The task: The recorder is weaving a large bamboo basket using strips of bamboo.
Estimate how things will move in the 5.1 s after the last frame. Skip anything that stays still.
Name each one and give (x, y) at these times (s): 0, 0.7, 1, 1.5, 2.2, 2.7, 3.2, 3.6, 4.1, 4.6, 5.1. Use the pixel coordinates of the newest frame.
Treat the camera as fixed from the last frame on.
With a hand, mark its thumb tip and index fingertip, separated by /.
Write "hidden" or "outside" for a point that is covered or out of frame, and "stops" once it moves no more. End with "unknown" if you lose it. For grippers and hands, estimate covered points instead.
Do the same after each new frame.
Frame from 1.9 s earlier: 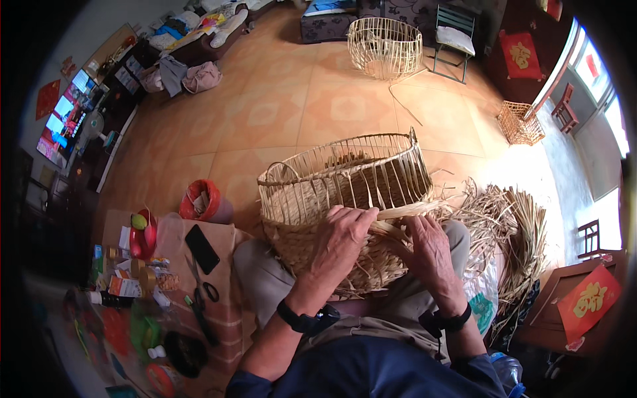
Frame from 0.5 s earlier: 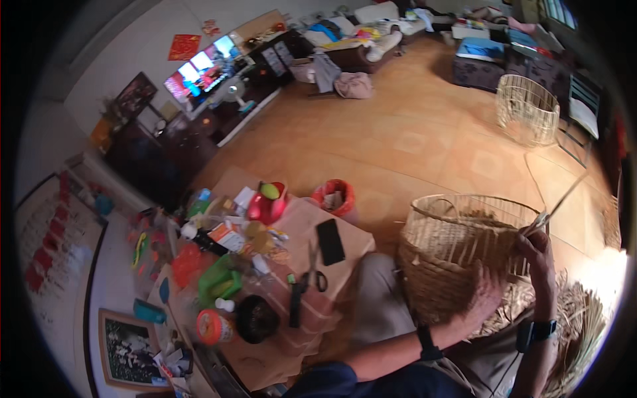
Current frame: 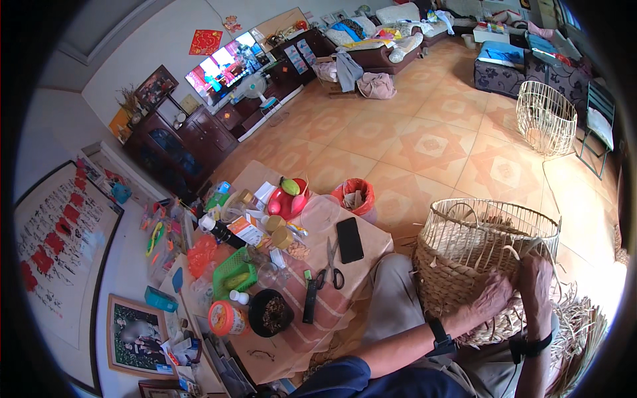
bunch of flat weaving strips: (532, 253) (536, 278) (533, 265) (507, 259) (522, 275) (516, 304) (509, 301) (505, 306) (526, 299) (532, 302) (539, 247)
left hand: (513, 299)/(509, 282) (522, 298)/(522, 281) (524, 283)/(515, 285) (497, 267)/(494, 266) (475, 275)/(488, 266) (479, 281)/(494, 275) (487, 280)/(493, 276) (480, 289)/(493, 280) (490, 290)/(493, 280) (492, 287)/(494, 280) (496, 296)/(500, 268)
right hand: (523, 267)/(525, 265) (547, 291)/(547, 287) (534, 283)/(537, 289) (520, 280)/(521, 293) (539, 301)/(527, 310) (563, 335)/(564, 321) (490, 326)/(509, 313) (488, 326)/(483, 331) (560, 323)/(541, 322) (530, 323)/(532, 317) (527, 251)/(525, 257)

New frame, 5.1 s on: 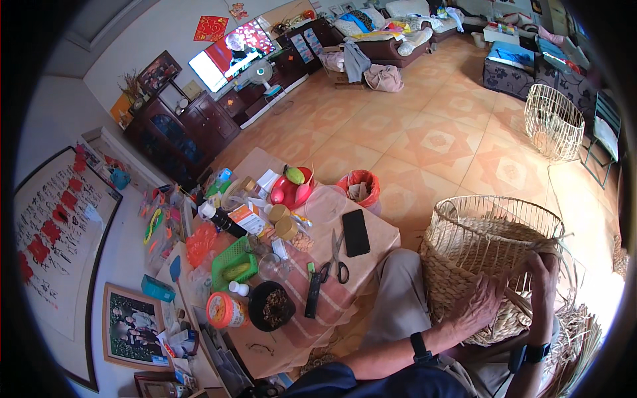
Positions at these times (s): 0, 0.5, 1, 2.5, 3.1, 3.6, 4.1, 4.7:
bunch of flat weaving strips: (542, 249) (527, 262) (515, 251) (521, 299) (515, 302) (528, 290) (539, 243) (533, 262)
left hand: (498, 296)/(503, 269) (504, 300)/(497, 282) (499, 304)/(500, 281) (491, 288)/(505, 282) (493, 297)/(509, 283) (501, 296)/(503, 284) (494, 301)/(501, 272) (501, 303)/(504, 285)
right hand: (531, 253)/(529, 259) (512, 280)/(511, 280) (508, 274)/(515, 260) (555, 312)/(547, 317) (499, 335)/(495, 328) (557, 296)/(550, 295) (535, 249)/(525, 252) (514, 274)/(515, 273)

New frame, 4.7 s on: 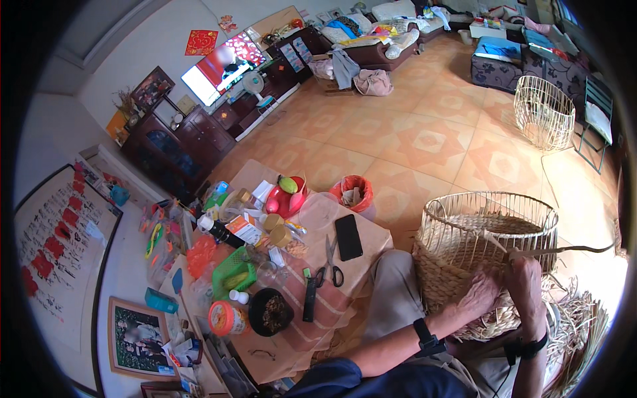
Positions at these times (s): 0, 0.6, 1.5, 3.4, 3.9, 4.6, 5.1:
large partly woven basket: (484, 259) (486, 257) (496, 258) (492, 256) (490, 257) (486, 258) (497, 255)
bunch of flat weaving strips: (527, 254) (513, 272) (526, 290) (532, 293) (545, 241) (518, 254) (518, 272)
left hand: (499, 297)/(500, 279) (496, 299)/(506, 273) (492, 284)/(506, 274) (495, 288)/(500, 281) (503, 293)/(509, 268) (506, 306)/(507, 277) (496, 279)/(504, 268)
right hand: (510, 267)/(510, 266) (529, 291)/(533, 282) (559, 297)/(553, 298) (502, 288)/(505, 284) (523, 258)/(522, 257) (517, 273)/(519, 268) (521, 283)/(524, 282)

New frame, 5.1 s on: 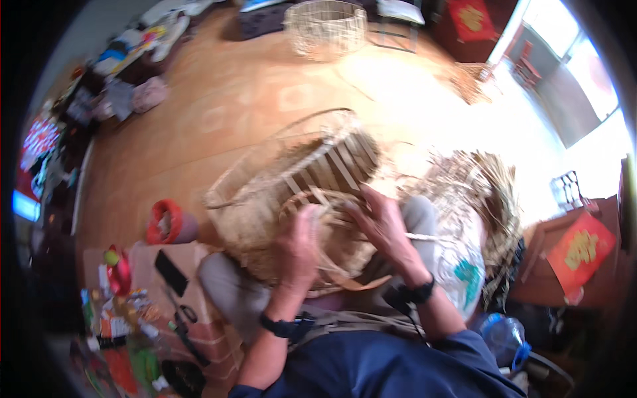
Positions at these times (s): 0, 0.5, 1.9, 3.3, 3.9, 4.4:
large partly woven basket: (297, 199) (326, 193) (330, 190) (296, 206) (296, 209) (286, 213)
bunch of flat weaving strips: (333, 201) (378, 216) (378, 216) (366, 218) (335, 234) (319, 250)
single pale weaving strip: hidden hidden hidden (371, 160) (359, 176) (348, 184)
left hand: (315, 222)/(315, 206) (282, 230)/(284, 217) (272, 236)/(272, 225) (334, 200)/(317, 190) (303, 208)/(294, 197) (291, 229)/(286, 216)
right hand: (352, 205)/(356, 200) (440, 185)/(424, 183) (414, 268)/(414, 264) (375, 166)/(383, 170) (357, 183)/(365, 188) (356, 195)/(351, 183)

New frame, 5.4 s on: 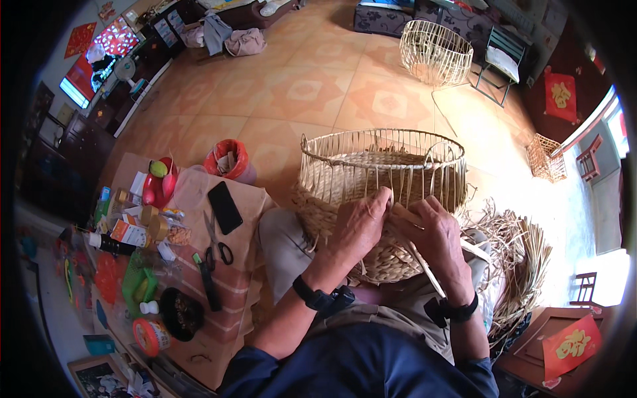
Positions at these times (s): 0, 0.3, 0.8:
bunch of flat weaving strips: (410, 234) (408, 244) (416, 247)
left hand: (382, 213)/(388, 193) (382, 217)/(385, 207) (389, 237)/(396, 215)
right hand: (403, 218)/(411, 216) (424, 221)/(428, 217) (445, 272)/(441, 262)

